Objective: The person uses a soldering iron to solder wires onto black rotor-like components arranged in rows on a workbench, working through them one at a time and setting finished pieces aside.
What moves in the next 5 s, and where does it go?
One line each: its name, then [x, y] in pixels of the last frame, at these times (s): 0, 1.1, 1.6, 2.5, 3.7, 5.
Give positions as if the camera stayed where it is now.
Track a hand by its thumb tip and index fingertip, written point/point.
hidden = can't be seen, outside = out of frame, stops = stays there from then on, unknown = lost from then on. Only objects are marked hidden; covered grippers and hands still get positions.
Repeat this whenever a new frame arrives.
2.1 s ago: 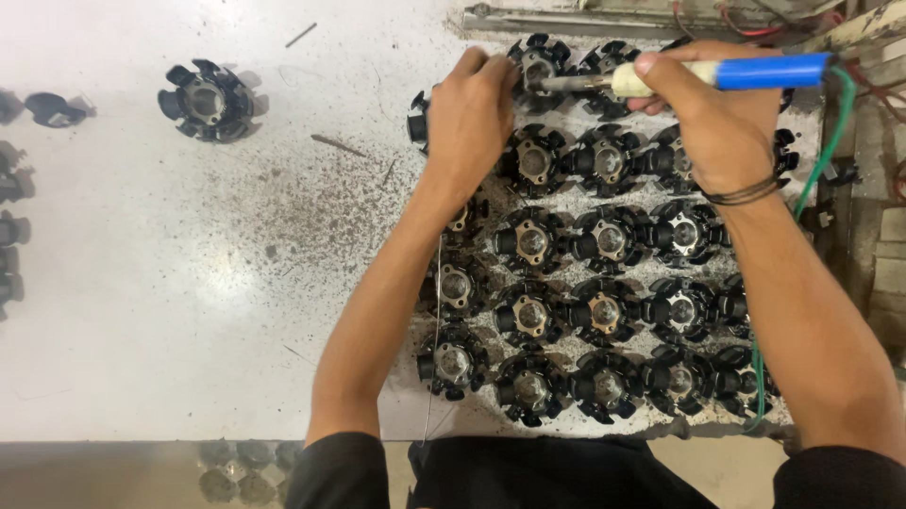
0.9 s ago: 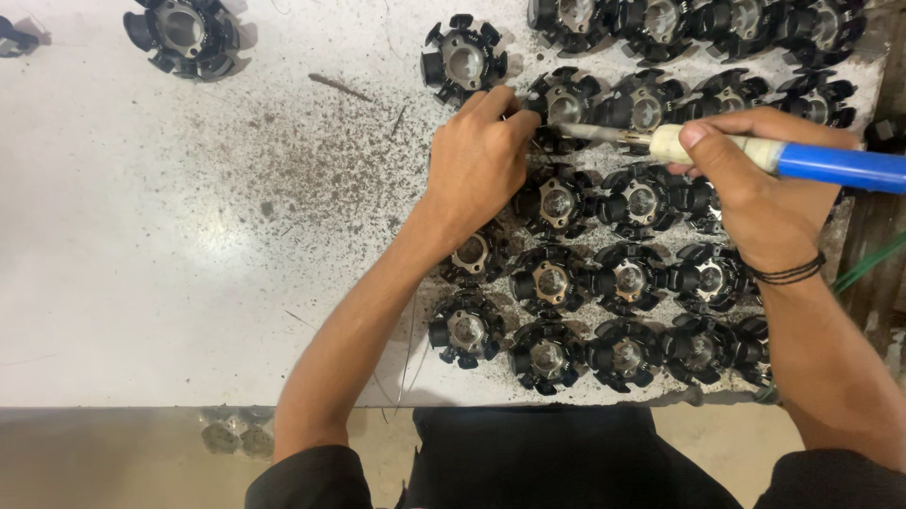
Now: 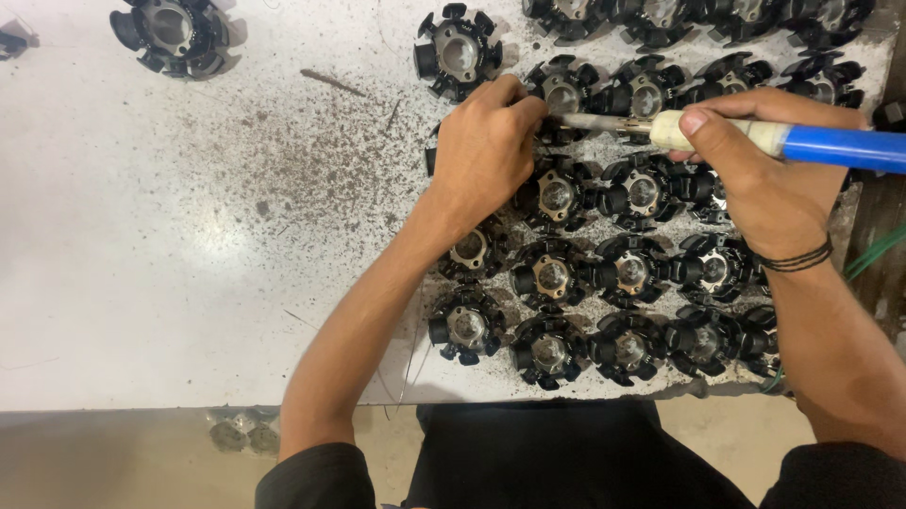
blue-handled soldering iron: [733, 136] [688, 304] [700, 298] [690, 373] [681, 419] [672, 500]
left hand: [525, 123]/[536, 112] [509, 221]/[526, 204] [511, 223]/[527, 208] [465, 296]/[493, 273] [520, 305]/[536, 289] [510, 392]/[524, 372]
right hand: [689, 113]/[692, 108] [656, 290]/[674, 258] [662, 272]/[676, 248] [675, 353]/[682, 325] [642, 384]/[656, 359] [640, 476]/[658, 450]

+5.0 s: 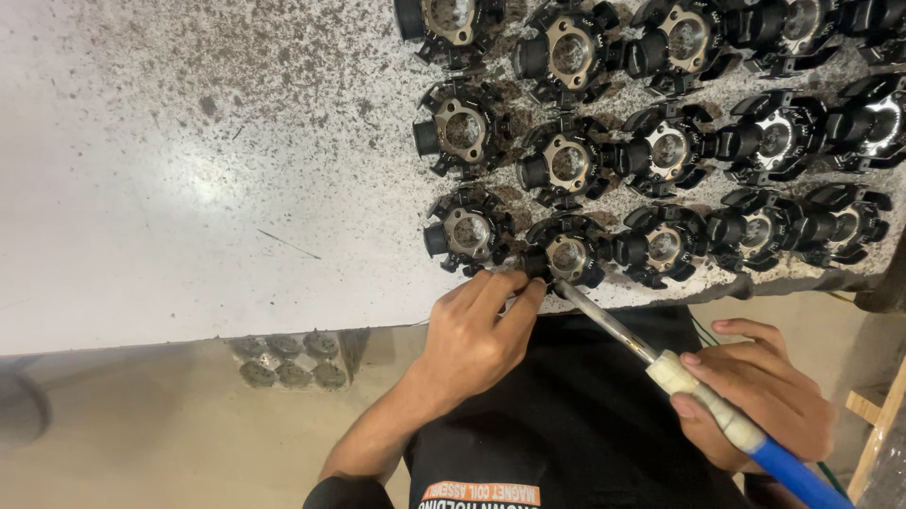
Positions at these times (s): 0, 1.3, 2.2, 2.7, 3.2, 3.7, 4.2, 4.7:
blue-handled soldering iron: [712, 407] outside outside hidden hidden hidden hidden hidden
cream soldering iron with teal collar: hidden outside outside [653, 213] [679, 274] [630, 292] [638, 295] [609, 320]
thin silver solder wire: hidden [708, 402] [678, 336] hidden hidden hidden hidden hidden
left hand: [524, 306]/[538, 283] [666, 390]/[712, 385] [654, 334]/[682, 332] [683, 276]/[692, 274] [439, 263]/[453, 245] [439, 277]/[448, 251] [449, 274]/[451, 250] [454, 276]/[459, 253]
right hand: [672, 385]/[694, 357] outside outside [621, 333]/[646, 316] [684, 285]/[664, 239] [621, 296]/[617, 253] [628, 300]/[628, 258] [591, 312]/[591, 273]

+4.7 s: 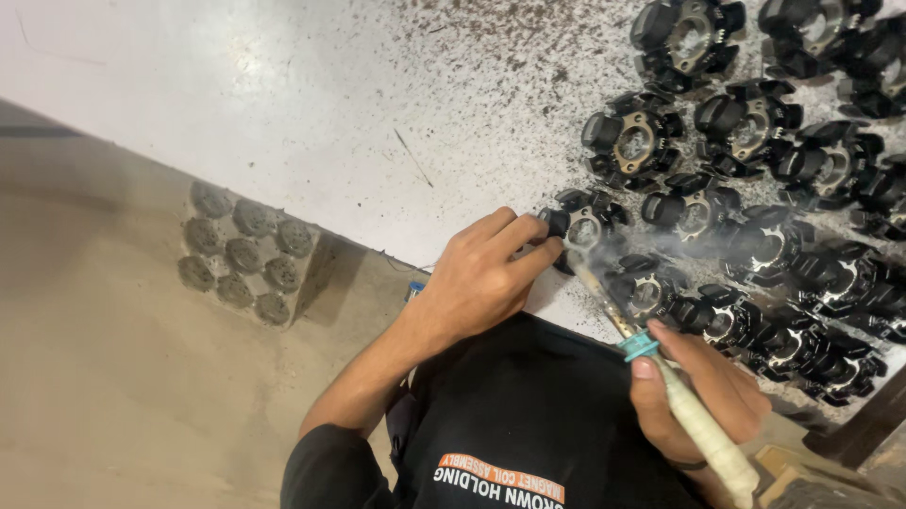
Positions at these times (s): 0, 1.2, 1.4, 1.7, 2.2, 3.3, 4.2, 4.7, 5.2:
cream soldering iron with teal collar: [657, 368] [686, 294] [692, 298] [697, 290] [754, 277] [808, 165] [880, 33] outside [890, 24]
thin silver solder wire: hidden hidden hidden hidden hidden [435, 222] [460, 142] [472, 139] [500, 76]
left hand: [527, 266]/[551, 248] [550, 173]/[582, 154] [556, 179]/[581, 159] [554, 182]/[581, 160] [615, 102]/[687, 82] [605, 64]/[632, 47] outside outside outside
right hand: [642, 354]/[657, 320] [671, 284]/[694, 257] [656, 285]/[664, 268] [663, 273]/[667, 260] [737, 254]/[753, 224] [786, 136]/[810, 106] outside outside outside

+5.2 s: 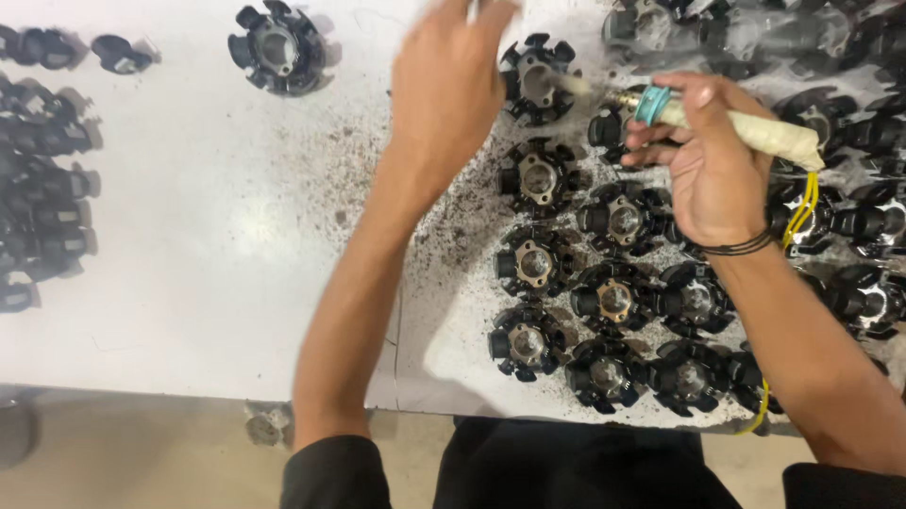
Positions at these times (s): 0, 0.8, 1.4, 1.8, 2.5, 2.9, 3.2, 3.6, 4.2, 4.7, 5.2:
cream soldering iron with teal collar: [689, 116] [656, 132] [645, 142] [655, 138] [652, 133] [664, 253] [648, 254] [643, 258] [649, 255] [683, 252] [633, 320]
thin silver solder wire: [403, 269] [415, 273] [429, 256] [423, 266] [425, 267] [409, 350] [410, 367] hidden hidden hidden hidden
left hand: [482, 23]/outside [502, 88]/[510, 79] [495, 83]/[510, 80] [492, 95]/[503, 87] [497, 87]/[507, 67] [487, 190]/[506, 169] [500, 192]/[509, 181] [486, 194]/[510, 181] [497, 195]/[511, 181] [494, 193]/[500, 187] [493, 283]/[508, 263]
right hand: [700, 91]/[661, 86] [636, 124]/[630, 105] [624, 134]/[621, 107] [631, 130]/[628, 106] [630, 133]/[624, 105] [642, 249]/[637, 226] [629, 247]/[625, 217] [624, 250]/[622, 220] [626, 249]/[625, 223] [665, 245]/[661, 216] [621, 318]/[615, 289]

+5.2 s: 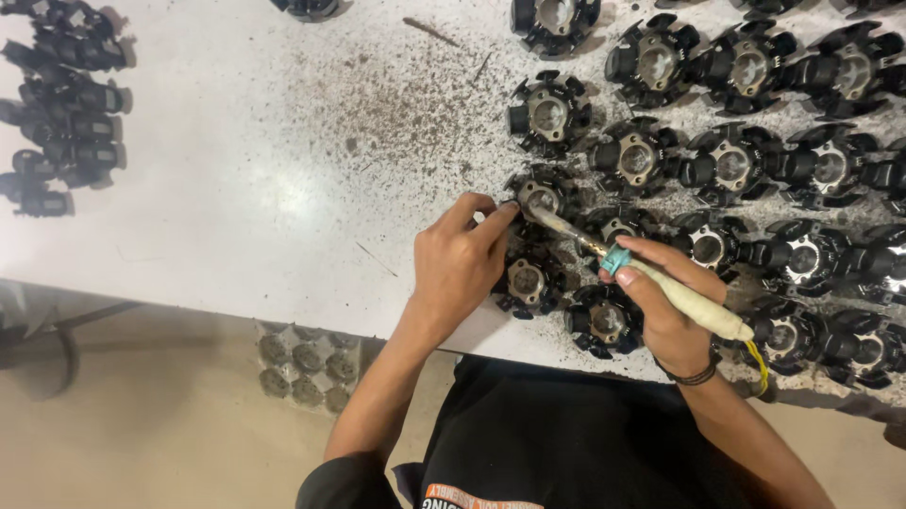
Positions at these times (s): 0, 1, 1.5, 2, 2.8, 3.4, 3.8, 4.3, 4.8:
cream soldering iron with teal collar: [640, 273] [649, 258] [652, 257] [654, 262] [701, 315] [638, 362] [632, 367] [635, 359] [703, 362]
left hand: [498, 225]/[514, 204] [506, 223]/[515, 202] [512, 218]/[518, 205] [515, 224]/[518, 207] [499, 271]/[503, 259] [504, 306]/[509, 288] [496, 307]/[509, 285] [500, 304]/[507, 287] [480, 301]/[485, 287]
right hand: [627, 271]/[624, 241] [637, 255]/[630, 226] [639, 255]/[631, 225] [648, 258]/[641, 227] [689, 312]/[685, 284] [628, 358]/[621, 326] [621, 361]/[619, 328] [630, 352]/[624, 320] [695, 371]/[691, 331]

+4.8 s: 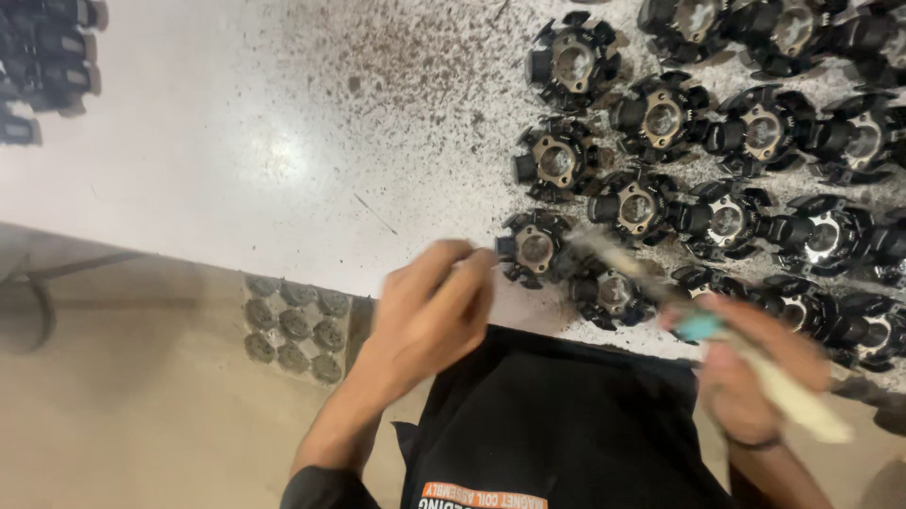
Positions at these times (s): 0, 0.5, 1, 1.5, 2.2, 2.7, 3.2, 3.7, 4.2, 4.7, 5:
cream soldering iron with teal collar: [713, 336] [697, 403] [700, 391] [703, 401] [770, 408] [716, 311] [719, 308] [714, 314] [718, 311] [705, 320] [839, 351]
left hand: [487, 260]/[495, 244] [561, 316]/[580, 295] [556, 324]/[580, 295] [559, 318]/[580, 295] [560, 320]/[593, 287] [575, 232]/[594, 210] [575, 239]/[595, 218] [584, 230]/[599, 213] [587, 231]/[600, 210] [569, 236]/[588, 215] [567, 231]/[614, 204]
right hand: [704, 346]/[703, 305] [685, 394]/[681, 359] [694, 381]/[679, 345] [693, 390]/[682, 355] [753, 390]/[735, 353] [706, 300]/[695, 267] [703, 295]/[691, 260] [697, 301]/[693, 268] [709, 301]/[703, 266] [689, 310]/[691, 273] [834, 354]/[814, 305]

